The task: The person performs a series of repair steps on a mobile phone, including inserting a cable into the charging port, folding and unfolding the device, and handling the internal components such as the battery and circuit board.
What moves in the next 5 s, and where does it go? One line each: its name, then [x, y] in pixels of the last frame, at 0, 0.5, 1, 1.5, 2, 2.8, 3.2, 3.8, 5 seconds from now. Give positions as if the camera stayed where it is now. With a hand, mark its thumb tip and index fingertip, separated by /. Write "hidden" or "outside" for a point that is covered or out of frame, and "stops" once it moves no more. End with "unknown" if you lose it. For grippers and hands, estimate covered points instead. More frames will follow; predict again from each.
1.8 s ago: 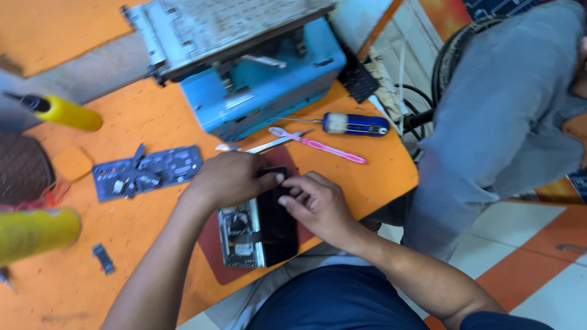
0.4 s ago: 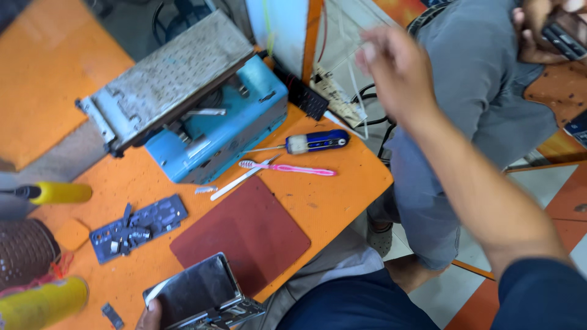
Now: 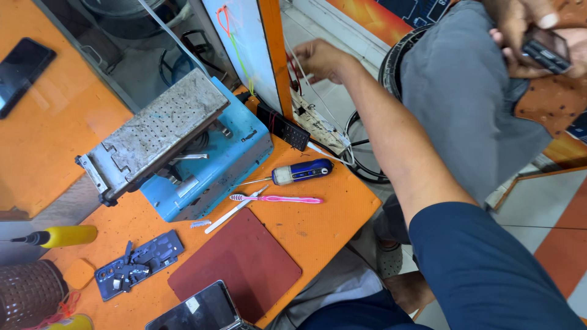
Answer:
opened foldable phone: [200, 314] [203, 318] outside outside outside outside outside outside [197, 320]
red charging cable: [297, 78] [352, 55] [361, 141] [375, 180] [330, 206] [274, 231] [265, 254] [266, 249] [300, 215]
left hand: [158, 293]/[178, 279] [161, 306]/[178, 293] [157, 321]/[175, 307] outside outside outside outside outside outside/[164, 325]
right hand: [294, 66]/[288, 62] [354, 70]/[358, 71] [369, 230]/[374, 230] [397, 236]/[394, 197] [342, 176]/[332, 169] [216, 293]/[210, 286] outside outside/[216, 329] [250, 290]/[239, 269]

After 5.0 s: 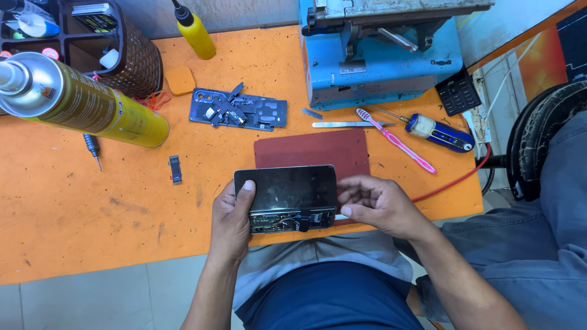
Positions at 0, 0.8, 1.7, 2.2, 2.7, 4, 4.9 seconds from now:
opened foldable phone: [289, 197] [288, 200] [289, 201] [289, 202] [289, 202] [298, 199] [320, 229]
red charging cable: [449, 185] [397, 177] stops
left hand: [250, 182]/[264, 180] [250, 193]/[266, 187] [248, 197]/[267, 193] [248, 200]/[266, 198] [247, 202]/[265, 197] [269, 199]/[275, 186] [290, 255]/[288, 254]
right hand: [346, 209]/[337, 185] [331, 216]/[329, 165] [333, 217]/[331, 165] [335, 219]/[331, 166] [335, 219]/[330, 167] [349, 209]/[340, 183] [359, 254]/[371, 231]

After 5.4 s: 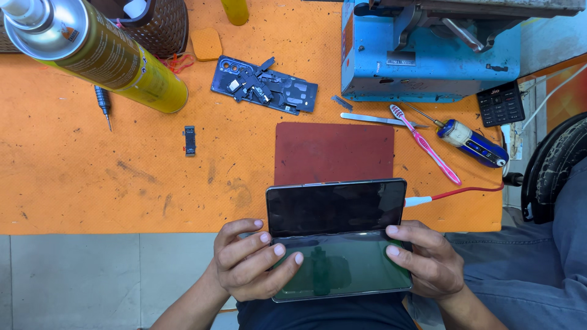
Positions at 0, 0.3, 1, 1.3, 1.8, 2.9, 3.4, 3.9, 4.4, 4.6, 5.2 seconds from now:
opened foldable phone: [338, 237] [335, 226] [334, 200] [329, 197] [324, 195] stops
left hand: [294, 259]/[301, 261] [292, 241]/[294, 237] [301, 186]/[313, 172] [299, 168]/[313, 170] [291, 167]/[308, 169] [279, 167]/[306, 162] [282, 167]/[307, 162] [279, 164]/[308, 159] [284, 167]/[307, 171] [295, 175]/[305, 174] [314, 188]/[311, 167]
right hand: [378, 260]/[389, 249] [374, 256]/[391, 235] [381, 215]/[377, 184] [372, 204]/[366, 173] [368, 208]/[383, 161] [354, 215]/[356, 167] [356, 216]/[355, 162] [340, 211]/[340, 162] [348, 208]/[347, 157] [345, 208]/[345, 157] [336, 212]/[338, 158]

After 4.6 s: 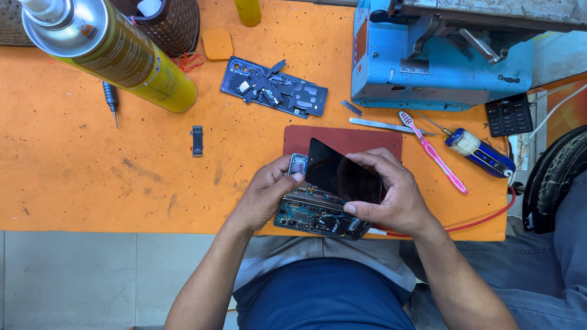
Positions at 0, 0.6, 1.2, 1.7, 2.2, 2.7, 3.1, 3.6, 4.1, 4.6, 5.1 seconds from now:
left hand: [299, 174]/[309, 174] [317, 189]/[315, 167] [316, 194]/[318, 164] [311, 186]/[316, 167] [310, 178]/[317, 169] [308, 191]/[317, 168] [311, 186]/[318, 170] [320, 193]/[311, 162] [316, 211]/[301, 137] [316, 210]/[305, 143] [311, 208]/[301, 144]

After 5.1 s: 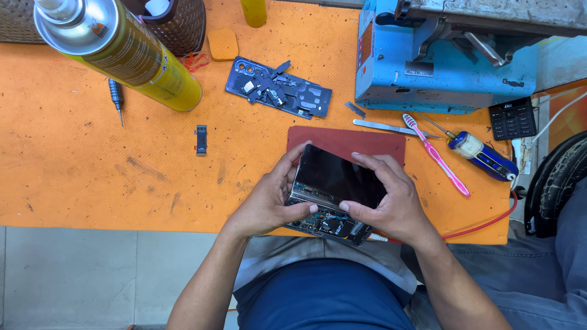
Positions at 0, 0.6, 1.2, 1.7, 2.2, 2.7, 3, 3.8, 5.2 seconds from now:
opened foldable phone: [335, 195] [332, 199] [338, 202] [344, 198] [368, 191] [361, 196] [337, 191] [326, 186] [340, 195]
left hand: [316, 209]/[307, 144] [314, 207]/[306, 143] [316, 208]/[310, 144] [330, 187]/[334, 129] [347, 165]/[355, 133] [338, 171]/[345, 150] [309, 169]/[319, 141] [293, 161]/[301, 132] [312, 177]/[322, 132]
right hand: [344, 207]/[356, 157] [342, 215]/[351, 162] [357, 197]/[359, 161] [369, 183]/[350, 168] [402, 182]/[372, 157] [393, 182]/[369, 164] [391, 183]/[373, 164] [384, 186]/[366, 166] [399, 187]/[377, 165]

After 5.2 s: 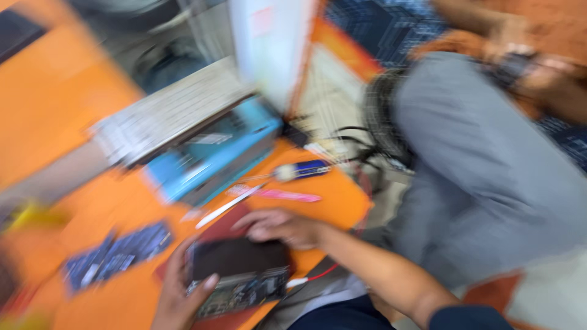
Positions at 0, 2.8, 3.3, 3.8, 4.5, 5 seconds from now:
right hand: [257, 236]/[238, 232] [255, 241]/[233, 235] [255, 244]/[233, 238] stops

